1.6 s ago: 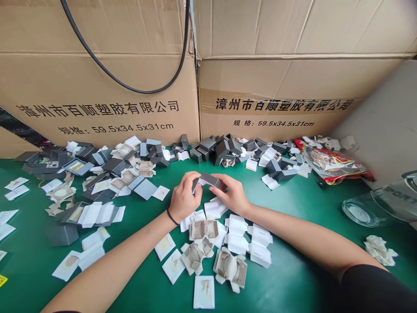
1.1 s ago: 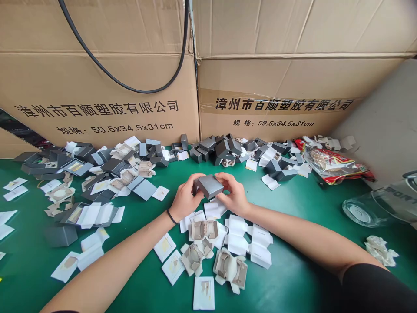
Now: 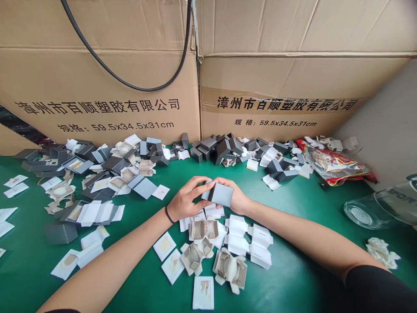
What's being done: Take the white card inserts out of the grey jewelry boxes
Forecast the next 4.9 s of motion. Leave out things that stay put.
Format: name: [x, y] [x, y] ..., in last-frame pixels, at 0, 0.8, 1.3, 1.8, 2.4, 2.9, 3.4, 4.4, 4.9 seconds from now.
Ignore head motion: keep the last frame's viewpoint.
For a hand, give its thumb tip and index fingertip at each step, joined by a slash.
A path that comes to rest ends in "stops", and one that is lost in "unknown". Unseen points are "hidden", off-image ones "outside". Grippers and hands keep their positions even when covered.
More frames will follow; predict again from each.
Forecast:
grey jewelry box: [219, 193] [232, 163] [246, 150] hidden hidden hidden hidden hidden hidden
grey jewelry box with yellow patch inside: hidden hidden hidden hidden [210, 172] [193, 174] [193, 175] stops
left hand: [211, 203]/[215, 185] [225, 175]/[225, 157] [245, 160]/[254, 148] [240, 175]/[247, 165] [206, 177]/[211, 160] [204, 208]/[210, 196] [196, 180]/[196, 166] [189, 173]/[194, 169] [186, 174]/[189, 176]
right hand: [212, 193]/[213, 189] [232, 159]/[228, 162] [257, 154]/[252, 146] [252, 158]/[245, 152] [228, 175]/[224, 158] [216, 187]/[209, 173] [218, 182]/[212, 177] [221, 178]/[220, 173] [223, 176]/[219, 170]

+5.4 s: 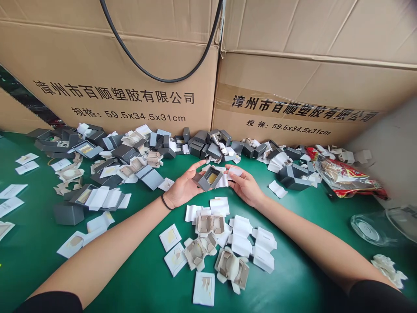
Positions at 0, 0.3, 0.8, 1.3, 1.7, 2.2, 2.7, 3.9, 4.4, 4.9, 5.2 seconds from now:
grey jewelry box with yellow patch inside: [209, 178] [206, 176] [207, 183] [205, 183] [210, 182] [217, 185] [217, 187] [217, 188] [216, 189] stops
small white card insert: hidden [243, 167] [231, 176] [225, 183] [225, 186] [220, 189] [215, 195] [214, 195] [214, 191] [213, 187] [211, 186]
left hand: [195, 169]/[207, 161] [200, 173]/[204, 161] [210, 183]/[206, 160] [207, 175]/[207, 173] [211, 177]/[213, 172] [218, 186]/[219, 175] [220, 195]/[221, 177] [217, 197]/[222, 180] [215, 196]/[221, 181] [214, 193]/[218, 179] [212, 192]/[217, 177]
right hand: [232, 172]/[226, 166] [240, 171]/[232, 170] [233, 177]/[225, 178] [226, 184]/[222, 184] [226, 186]/[221, 186] [222, 189]/[217, 189] [221, 194]/[214, 195] [221, 193]/[213, 195] [221, 194]/[214, 193] [223, 196]/[216, 195] [221, 191]/[213, 183]

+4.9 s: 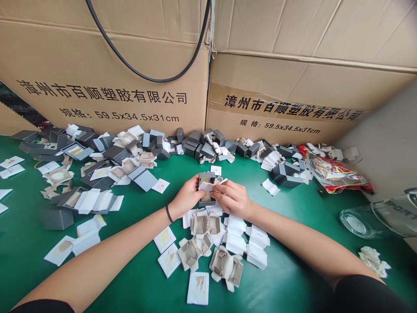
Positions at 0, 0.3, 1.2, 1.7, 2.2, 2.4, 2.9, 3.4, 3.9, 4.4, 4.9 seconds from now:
grey jewelry box with yellow patch inside: [207, 189] [208, 188] [208, 190] [205, 189] [199, 182] [197, 181] [185, 172] [188, 173] [189, 173] [189, 173] [185, 171]
unfolded card insert with brown inside: hidden hidden hidden hidden hidden [211, 178] [215, 169] stops
small white card insert: [207, 187] [205, 186] [205, 189] [204, 186] [200, 180] [198, 178] [187, 170] [189, 172] [191, 173] [191, 172] [186, 170]
unfolded card insert with brown inside: [205, 225] [205, 225] [205, 225] [205, 225] [205, 225] [205, 225] [205, 225] [205, 225] [205, 225] [202, 213] hidden
left hand: [208, 193]/[211, 178] [206, 192]/[211, 177] [205, 194]/[212, 179] [207, 193]/[210, 178] [205, 187]/[207, 174] [204, 185]/[205, 173] [192, 176]/[193, 168] [195, 178]/[197, 170] [195, 180]/[199, 170] [195, 179]/[198, 170] [191, 176]/[194, 167]
right hand: [217, 196]/[210, 195] [215, 191]/[206, 183] [217, 193]/[205, 186] [216, 192]/[204, 185] [215, 189]/[212, 185] [213, 189]/[210, 183] [208, 216]/[199, 210] [207, 215]/[202, 211] [211, 223]/[198, 218] [208, 211]/[200, 204] [208, 250]/[193, 232]

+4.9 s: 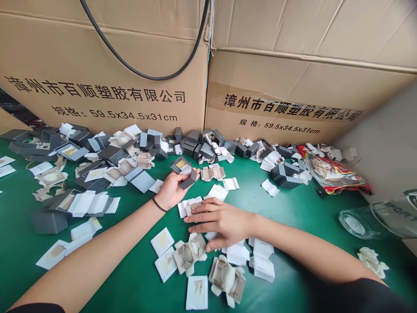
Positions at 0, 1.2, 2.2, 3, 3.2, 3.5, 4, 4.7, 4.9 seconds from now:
grey jewelry box with yellow patch inside: [184, 172] [186, 173] [188, 173] [190, 175] [190, 176] [189, 177] [192, 177] [201, 186] [197, 185]
small white card insert: [186, 170] [188, 170] [190, 171] [191, 173] [191, 174] [191, 174] [194, 175] [202, 183] [199, 184]
left hand: [190, 177]/[193, 167] [192, 177]/[195, 167] [194, 178]/[197, 170] [195, 180]/[199, 172] [195, 181]/[199, 171] [196, 181]/[199, 172] [198, 182]/[201, 173] [204, 185]/[205, 175] [203, 177]/[203, 175]
right hand: [208, 254]/[192, 234] [224, 207]/[217, 205] [227, 191]/[231, 190] [211, 201]/[204, 199] [221, 193]/[212, 193] [213, 202]/[203, 198] [217, 204]/[215, 187] [224, 185]/[214, 187] [226, 183]/[216, 185]

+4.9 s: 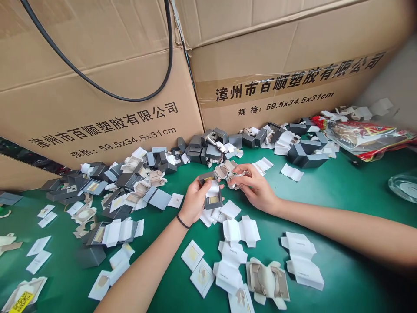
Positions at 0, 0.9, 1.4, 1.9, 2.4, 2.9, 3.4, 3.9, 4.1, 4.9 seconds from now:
grey jewelry box with yellow patch inside: [210, 190] [211, 195] [213, 195] [216, 195] [218, 196] [218, 195] [219, 195] [226, 197] stops
small white card insert: [212, 189] [214, 195] [216, 193] [218, 194] [220, 194] [221, 195] [222, 195] stops
small folded white card: [234, 181] [229, 187] [232, 180] [228, 186] [234, 180] [229, 190] [226, 187] stops
left hand: [214, 181]/[214, 178] [218, 186]/[218, 183] [219, 186]/[220, 182] [219, 186]/[220, 184] [220, 186]/[220, 185] [217, 185]/[219, 185] [215, 186]/[220, 184] [219, 187]/[224, 180] stops
right hand: [240, 181]/[230, 186] [236, 184]/[227, 185] [235, 185]/[230, 178] [235, 186]/[230, 180] [240, 179]/[238, 177] [235, 192]/[235, 190] [233, 188]/[234, 188] [233, 189]/[227, 188] [233, 190]/[228, 189] [234, 187]/[233, 187]

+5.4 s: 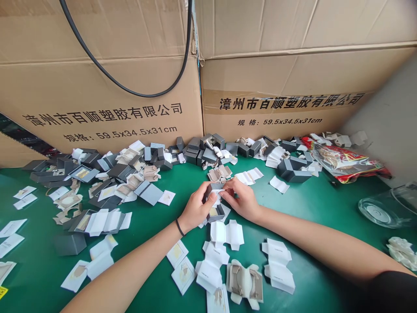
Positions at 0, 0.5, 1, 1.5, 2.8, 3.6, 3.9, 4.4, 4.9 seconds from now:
grey jewelry box with yellow patch inside: [216, 201] [213, 200] [218, 198] [221, 199] [212, 197] [209, 192] stops
small folded white card: [217, 193] [213, 193] [215, 191] hidden hidden [208, 188] [208, 188] [218, 187] [229, 187]
left hand: [217, 193]/[218, 187] [218, 194]/[217, 187] [218, 195]/[219, 183] [217, 192]/[219, 182] [212, 187]/[213, 187] [214, 194]/[212, 182] [215, 192]/[214, 182] [209, 183]/[210, 179] [211, 186]/[212, 181]
right hand: [223, 192]/[224, 191] [220, 197]/[219, 187] [222, 192]/[220, 184] [220, 196]/[219, 189] [223, 205]/[219, 205] [222, 200]/[217, 200] [222, 201]/[217, 200] [226, 205]/[221, 206] [227, 178]/[228, 179]

